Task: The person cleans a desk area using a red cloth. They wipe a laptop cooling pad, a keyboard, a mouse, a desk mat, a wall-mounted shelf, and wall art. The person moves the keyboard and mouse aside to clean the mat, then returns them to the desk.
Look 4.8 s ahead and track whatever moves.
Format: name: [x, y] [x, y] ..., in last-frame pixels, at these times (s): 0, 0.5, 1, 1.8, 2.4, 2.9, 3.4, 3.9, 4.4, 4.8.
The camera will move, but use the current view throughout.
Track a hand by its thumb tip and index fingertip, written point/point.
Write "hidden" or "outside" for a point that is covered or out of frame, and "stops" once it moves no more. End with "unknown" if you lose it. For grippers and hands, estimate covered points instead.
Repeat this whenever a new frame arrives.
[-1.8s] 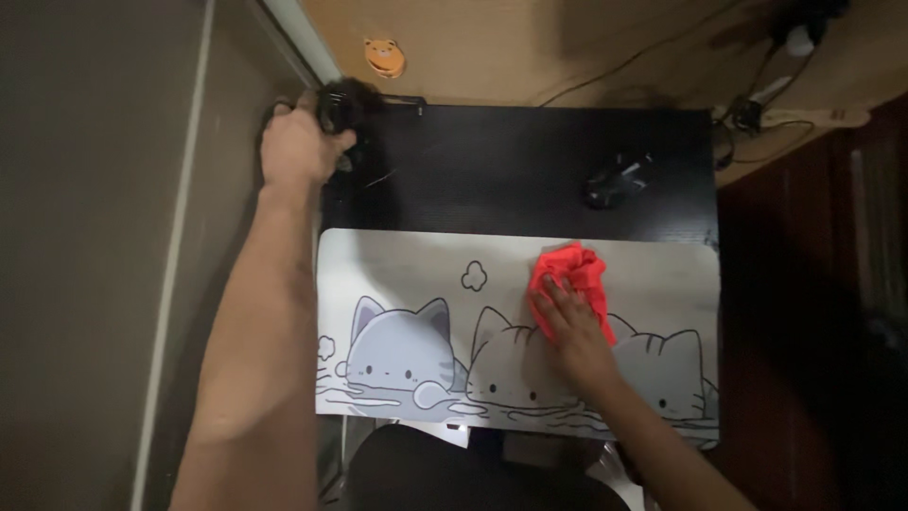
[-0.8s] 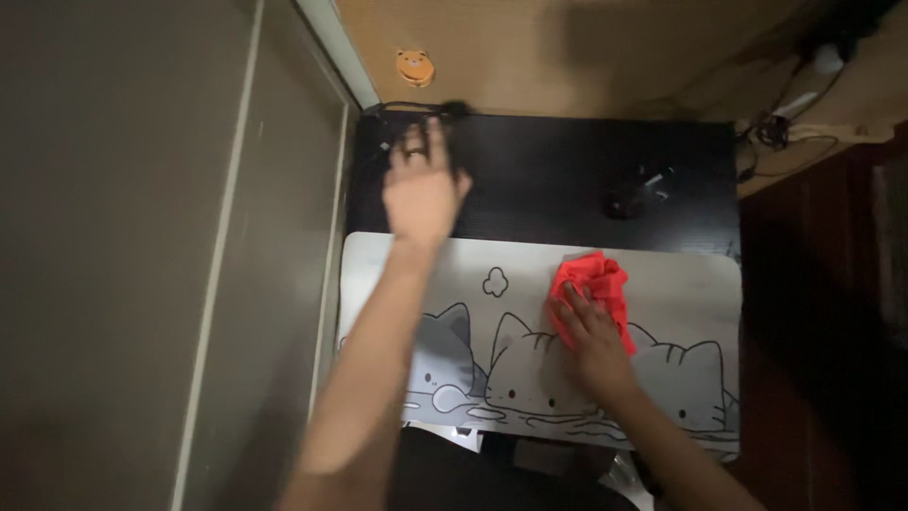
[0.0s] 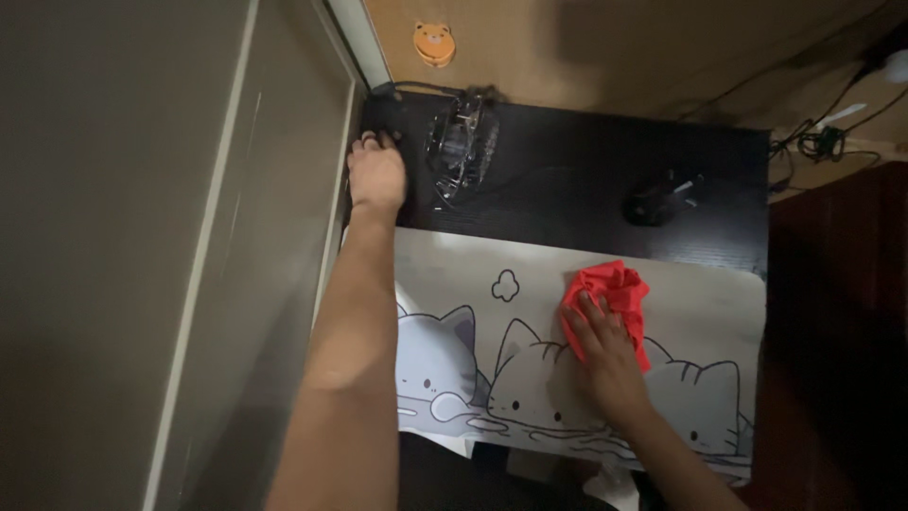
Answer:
red cloth: [606, 308] [608, 310] [608, 305] [595, 311] [597, 314] [599, 321] [622, 348] [798, 433] [669, 381] outside
small black desk fan: [463, 143] [463, 143] [463, 143] [459, 139] [376, 116] [387, 128] [436, 107] stops
thin black cable: [409, 192] [406, 196] [397, 279] [433, 278] stops
cat-print desk mat: [546, 345] [546, 345] [546, 345] [546, 345] [546, 345] [546, 345] [541, 333] [568, 329] [543, 316] [543, 316]
left hand: [389, 155]/[380, 139] [384, 202]/[385, 174] [376, 312]/[372, 281] [487, 169]/[424, 95] [408, 135]/[339, 101] [422, 137]/[352, 89] [454, 387]/[436, 366] [448, 461]/[444, 421] [562, 510]/[547, 489] outside
right hand: [584, 354]/[568, 309] [585, 352]/[569, 306] [586, 353]/[570, 306] [577, 358]/[562, 311] [578, 359]/[561, 313] [584, 366]/[567, 324] [618, 402]/[609, 368] [796, 471]/[790, 431] [722, 406]/[712, 365] outside

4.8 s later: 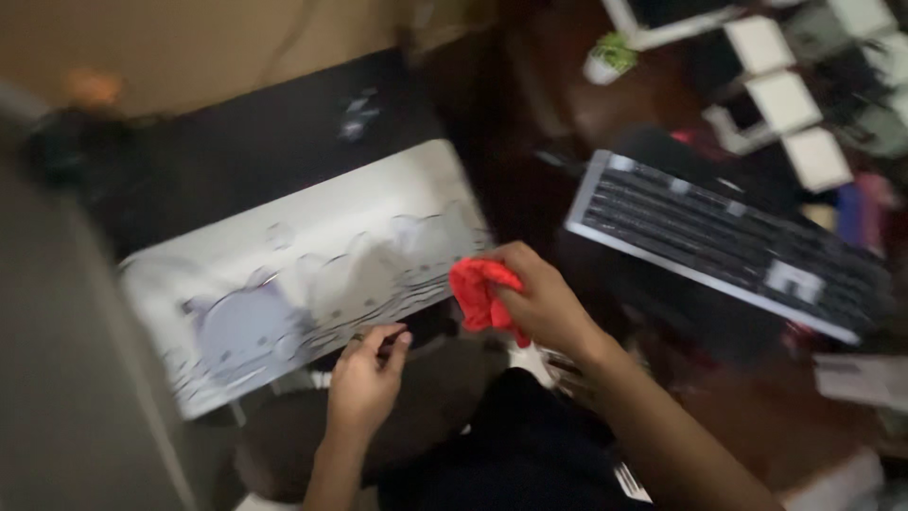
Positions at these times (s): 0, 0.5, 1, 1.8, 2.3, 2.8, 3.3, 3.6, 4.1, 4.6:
red cloth: [485, 295] [728, 431] [763, 438] [740, 404] stops
black and silver keyboard: [726, 244] [726, 244] [726, 244] [708, 259] [681, 210] [448, 158] [279, 227] [315, 286] [309, 294] [303, 278]
left hand: [406, 336]/[398, 325] [755, 410]/[741, 400] [762, 323]/[739, 319] [644, 202]/[596, 190] [585, 165]/[534, 158] [268, 189]/[235, 193] [130, 304]/[100, 318] [206, 334]/[177, 349] [238, 340]/[167, 362] [247, 301]/[184, 305]
right hand: [496, 284]/[477, 260] [829, 439]/[825, 404] [895, 427]/[891, 392] outside outside [622, 111]/[646, 102] [352, 145]/[386, 137] [376, 215]/[403, 210] [387, 236]/[397, 219] [441, 259]/[419, 230]

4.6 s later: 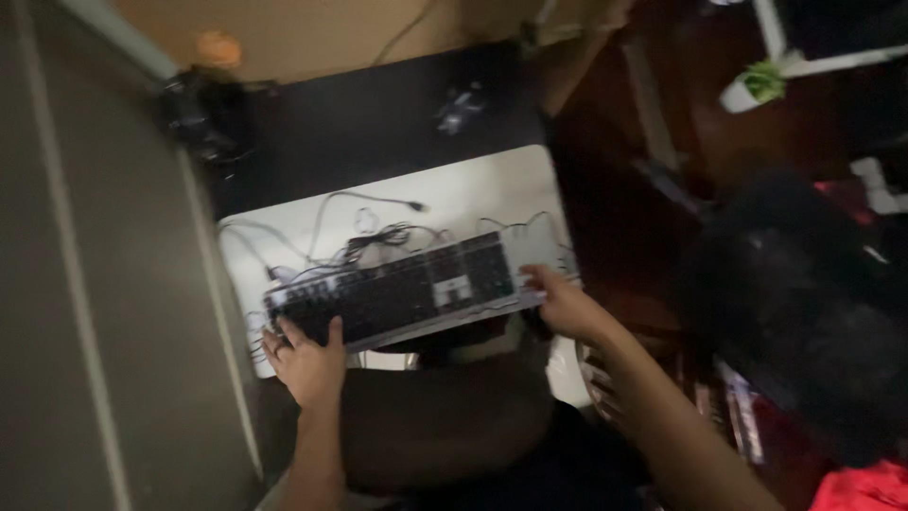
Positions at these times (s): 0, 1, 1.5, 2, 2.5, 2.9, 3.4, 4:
black wired mouse: [460, 108] [434, 116] [470, 148] [509, 233] [528, 249] [543, 253] [553, 261] [601, 274]
black laptop cooling pad: [809, 312] [809, 312] [809, 312] [809, 312] [809, 312] [809, 312] [809, 312] [791, 338]
left hand: [338, 320]/[276, 316] [474, 131]/[430, 87] [512, 166]/[465, 147] [548, 248]/[502, 234] [569, 268]/[526, 251] [562, 274]/[518, 262] [598, 282]/[543, 266] [755, 294]/[679, 285]
right hand: [552, 307]/[527, 268] [672, 278]/[650, 259] [629, 258]/[616, 246] [632, 272]/[622, 256] [628, 275]/[620, 264] [615, 274]/[605, 266] [640, 282]/[632, 273] outside

